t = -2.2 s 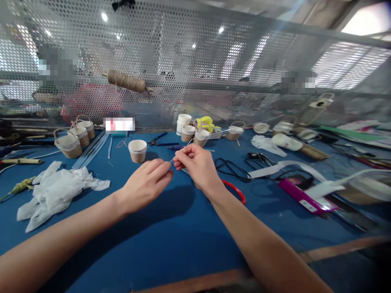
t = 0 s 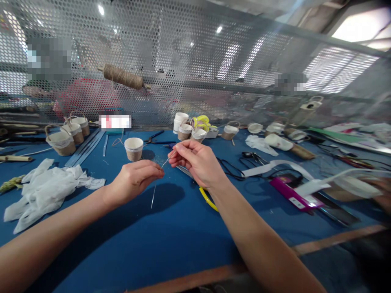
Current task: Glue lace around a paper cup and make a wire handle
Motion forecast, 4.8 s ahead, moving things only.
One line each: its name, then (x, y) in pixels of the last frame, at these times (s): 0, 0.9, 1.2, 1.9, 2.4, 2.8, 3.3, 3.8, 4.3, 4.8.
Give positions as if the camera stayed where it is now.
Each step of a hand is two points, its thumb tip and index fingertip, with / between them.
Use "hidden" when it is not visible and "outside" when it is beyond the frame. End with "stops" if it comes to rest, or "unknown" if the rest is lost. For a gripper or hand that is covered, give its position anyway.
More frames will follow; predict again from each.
left hand: (160, 174)/(163, 177) (166, 180)/(167, 181) (162, 174)/(164, 173) (160, 174)/(163, 174) (158, 172)/(162, 174) (161, 169)/(164, 164) (161, 160)/(160, 164) (161, 169)/(158, 167) (161, 170)/(156, 172) (160, 174)/(162, 176)
right hand: (175, 145)/(176, 150) (172, 148)/(175, 151) (164, 154)/(168, 158) (161, 158)/(167, 158) (158, 162)/(165, 160) (165, 154)/(171, 154) (167, 155)/(174, 154) stops

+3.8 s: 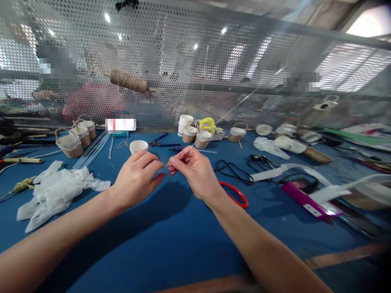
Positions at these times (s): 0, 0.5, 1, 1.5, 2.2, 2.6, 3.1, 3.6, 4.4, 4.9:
left hand: (166, 173)/(163, 171) (167, 174)/(161, 176) (166, 178)/(167, 179) (163, 167)/(158, 169) (163, 175)/(167, 177) (163, 165)/(158, 164) (160, 175)/(165, 171) (163, 167)/(161, 166) (162, 168)/(164, 171) (158, 168)/(167, 169)
right hand: (169, 158)/(179, 159) (169, 160)/(178, 161) (170, 158)/(179, 161) (171, 157)/(180, 159) (171, 157)/(180, 160) (172, 156)/(180, 160) (173, 156)/(182, 158) (175, 154)/(183, 157) (175, 154)/(184, 157) (177, 152)/(185, 156)

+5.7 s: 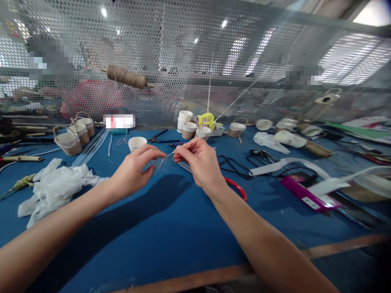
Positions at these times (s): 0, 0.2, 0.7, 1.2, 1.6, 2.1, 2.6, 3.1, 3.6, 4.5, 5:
left hand: (158, 164)/(166, 161) (158, 166)/(165, 167) (162, 162)/(159, 165) (159, 168)/(163, 167) (162, 162)/(159, 165) (159, 168)/(163, 169) (162, 165)/(161, 163) (158, 170)/(163, 173) (163, 168)/(161, 161) (161, 160)/(157, 166) (156, 164)/(162, 163)

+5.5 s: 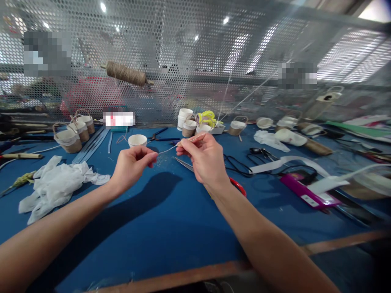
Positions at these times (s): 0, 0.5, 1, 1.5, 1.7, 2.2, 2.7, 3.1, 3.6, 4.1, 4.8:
left hand: (157, 156)/(154, 160) (156, 163)/(165, 160) (159, 158)/(155, 164) (156, 165)/(163, 162) (156, 165)/(161, 165) (165, 166)/(162, 166) (157, 168)/(159, 171) (156, 162)/(156, 165) (159, 163)/(161, 157) (156, 164)/(158, 165) (161, 161)/(154, 167)

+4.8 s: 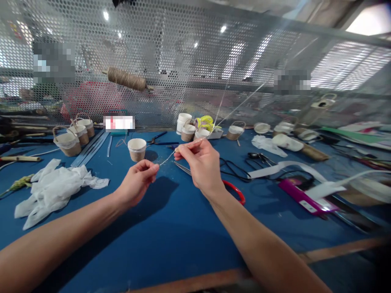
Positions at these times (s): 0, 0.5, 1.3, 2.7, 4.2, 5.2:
left hand: (160, 165)/(153, 171) (163, 163)/(166, 172) (164, 166)/(160, 181) (167, 180)/(165, 181) (166, 172)/(159, 182) (165, 171)/(163, 183)
right hand: (180, 145)/(189, 149) (168, 155)/(177, 156) (162, 159)/(168, 162) (172, 149)/(178, 154) (164, 155)/(168, 160) (166, 153)/(169, 160)

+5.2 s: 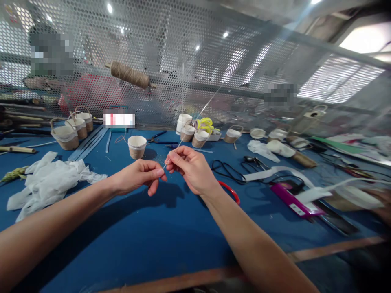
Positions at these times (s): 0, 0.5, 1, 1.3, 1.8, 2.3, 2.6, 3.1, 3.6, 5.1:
thin silver wire strands: (171, 159) (174, 162) (178, 157) (180, 158) (178, 148) (178, 148) (176, 148) (177, 159) (174, 161) (163, 160)
left hand: (167, 169)/(164, 181) (170, 176)/(166, 188) (167, 172)/(166, 185) (170, 175)/(167, 185) (167, 173)/(166, 182) (168, 173)/(167, 182) (167, 173)/(166, 182) (166, 177)/(167, 188) (167, 175)/(165, 188) (157, 157)/(155, 160)
right hand: (169, 151)/(171, 158) (179, 144)/(183, 149) (187, 139)/(190, 144) (189, 137)/(191, 144) (166, 160)/(170, 161) (165, 157)/(170, 160) (165, 156)/(168, 158) (181, 143)/(180, 150) (169, 152)/(173, 159) (166, 163)/(160, 185)

